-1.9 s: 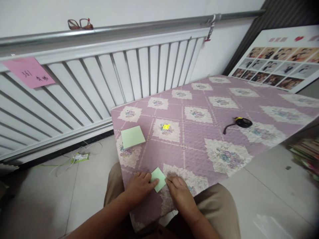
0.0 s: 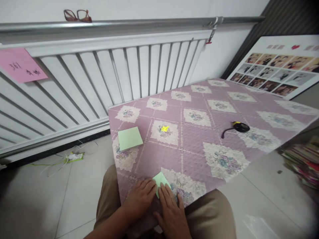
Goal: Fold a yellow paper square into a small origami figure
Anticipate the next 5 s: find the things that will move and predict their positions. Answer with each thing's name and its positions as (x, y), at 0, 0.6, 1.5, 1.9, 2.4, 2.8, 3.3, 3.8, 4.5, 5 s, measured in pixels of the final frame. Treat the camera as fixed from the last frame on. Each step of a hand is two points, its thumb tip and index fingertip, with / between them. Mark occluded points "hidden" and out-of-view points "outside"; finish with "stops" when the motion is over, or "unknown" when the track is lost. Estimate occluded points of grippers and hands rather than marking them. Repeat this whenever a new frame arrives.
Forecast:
folded light green paper: (160, 182) (158, 183) (158, 182) (155, 192) stops
left hand: (153, 195)/(158, 186) (148, 196)/(151, 183) (153, 188)/(153, 185) (149, 182)/(152, 184) (146, 185)/(146, 183) (145, 191)/(150, 189) (147, 197)/(150, 190) (148, 190)/(148, 190) (147, 185)/(145, 186) (148, 185)/(145, 184)
right hand: (160, 208)/(156, 188) (161, 205)/(159, 189) (157, 194)/(158, 188) (160, 184)/(158, 185) (159, 186)/(156, 186) (155, 206)/(151, 190) (155, 202)/(152, 194) (156, 194)/(156, 195) (161, 190)/(164, 195) (161, 188)/(164, 194)

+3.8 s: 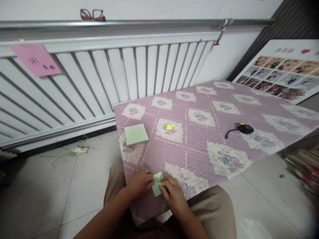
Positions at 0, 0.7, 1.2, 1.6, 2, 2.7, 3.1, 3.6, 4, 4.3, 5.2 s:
left hand: (153, 182)/(154, 183) (153, 178)/(151, 179) (153, 178)/(151, 178) (154, 178)/(151, 177) (153, 178)/(151, 176) (153, 177)/(152, 173) (157, 185)/(158, 184) (153, 185)/(157, 183) (146, 184)/(152, 180) (148, 185)/(151, 181) (153, 189)/(154, 182)
right hand: (162, 186)/(161, 187) (165, 183)/(168, 188) (166, 182)/(169, 187) (165, 182)/(169, 187) (165, 181)/(169, 187) (166, 181)/(169, 186) (168, 180)/(169, 183) (166, 194)/(157, 185) (166, 196)/(160, 186) (164, 194)/(159, 186) (161, 194)/(159, 186)

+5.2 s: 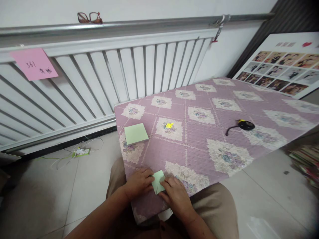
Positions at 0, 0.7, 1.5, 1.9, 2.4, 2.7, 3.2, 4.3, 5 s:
folded light green paper: (158, 182) (160, 178) (162, 177) (162, 176) (162, 176) (163, 176) (162, 180) (157, 181) (158, 178)
left hand: (154, 188)/(155, 181) (159, 184)/(160, 181) (161, 179)/(159, 180) (160, 178)/(158, 180) (159, 177)/(158, 178) (160, 177)/(161, 177) (159, 178)/(163, 173) (152, 182)/(159, 181) (152, 177)/(157, 177)
right hand: (162, 192)/(160, 184) (164, 183)/(163, 185) (166, 181)/(168, 185) (167, 179)/(170, 184) (166, 179)/(169, 184) (167, 178)/(170, 184) (169, 181)/(170, 186) (165, 182)/(160, 177) (163, 180)/(160, 181)

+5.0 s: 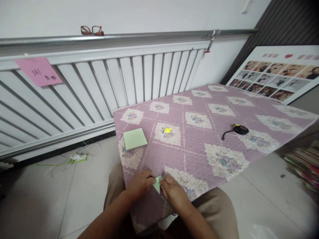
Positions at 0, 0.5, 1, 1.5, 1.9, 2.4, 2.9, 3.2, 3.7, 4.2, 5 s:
left hand: (151, 183)/(156, 183) (152, 182)/(153, 184) (154, 181)/(155, 183) (153, 185)/(155, 184) (153, 186)/(154, 185) (153, 186)/(155, 185) (153, 186)/(155, 185) (153, 186)/(155, 185) (153, 186)/(155, 184) (152, 187)/(154, 182) (154, 190)/(157, 185)
right hand: (162, 186)/(159, 186) (162, 184)/(159, 187) (164, 184)/(162, 185) (163, 185)/(161, 188) (162, 189)/(156, 185) (162, 189)/(156, 187) (163, 191)/(156, 186) (162, 192)/(156, 188) (163, 192)/(156, 187) (162, 191)/(157, 186) (161, 201)/(156, 191)

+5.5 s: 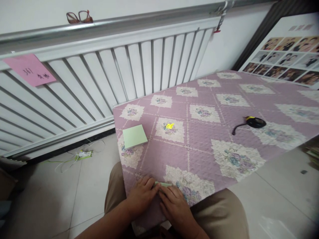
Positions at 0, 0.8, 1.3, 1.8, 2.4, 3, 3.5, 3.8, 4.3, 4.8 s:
folded light green paper: (162, 185) (159, 187) (163, 188) (160, 189) (156, 189) (155, 206) (157, 208) (159, 210) (160, 211) (158, 209)
left hand: (156, 193)/(160, 184) (146, 187)/(151, 178) (154, 198)/(160, 188) (156, 202)/(164, 194) (152, 195)/(149, 178) (149, 202)/(151, 203) (151, 203)/(156, 203) (154, 203)/(157, 202) (155, 204)/(157, 202) (153, 200)/(157, 195)
right hand: (162, 200)/(156, 191) (161, 200)/(156, 192) (165, 205)/(157, 195) (166, 186)/(163, 186) (161, 190)/(164, 190) (156, 201)/(157, 201) (158, 199)/(159, 202) (156, 204)/(164, 209) (160, 206)/(165, 210) (160, 204)/(157, 211)

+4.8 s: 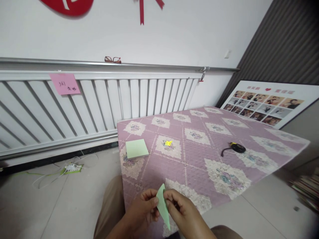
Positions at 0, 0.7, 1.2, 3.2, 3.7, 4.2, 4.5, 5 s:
folded light green paper: (162, 206) (161, 211) (167, 223) (171, 210) (170, 212) (170, 208) (169, 203) (167, 199)
left hand: (159, 197)/(160, 197) (159, 203)/(162, 187) (162, 220)/(171, 216) (172, 213)/(176, 216) (178, 226)/(180, 227) (171, 210)/(163, 212) (168, 206)/(161, 206) (171, 207)/(167, 203)
right hand: (165, 200)/(163, 206) (163, 215)/(163, 217) (168, 223)/(170, 227) (177, 215)/(168, 212) (176, 213)/(171, 215) (172, 206)/(178, 213) (172, 206)/(177, 211) (170, 201)/(175, 206)

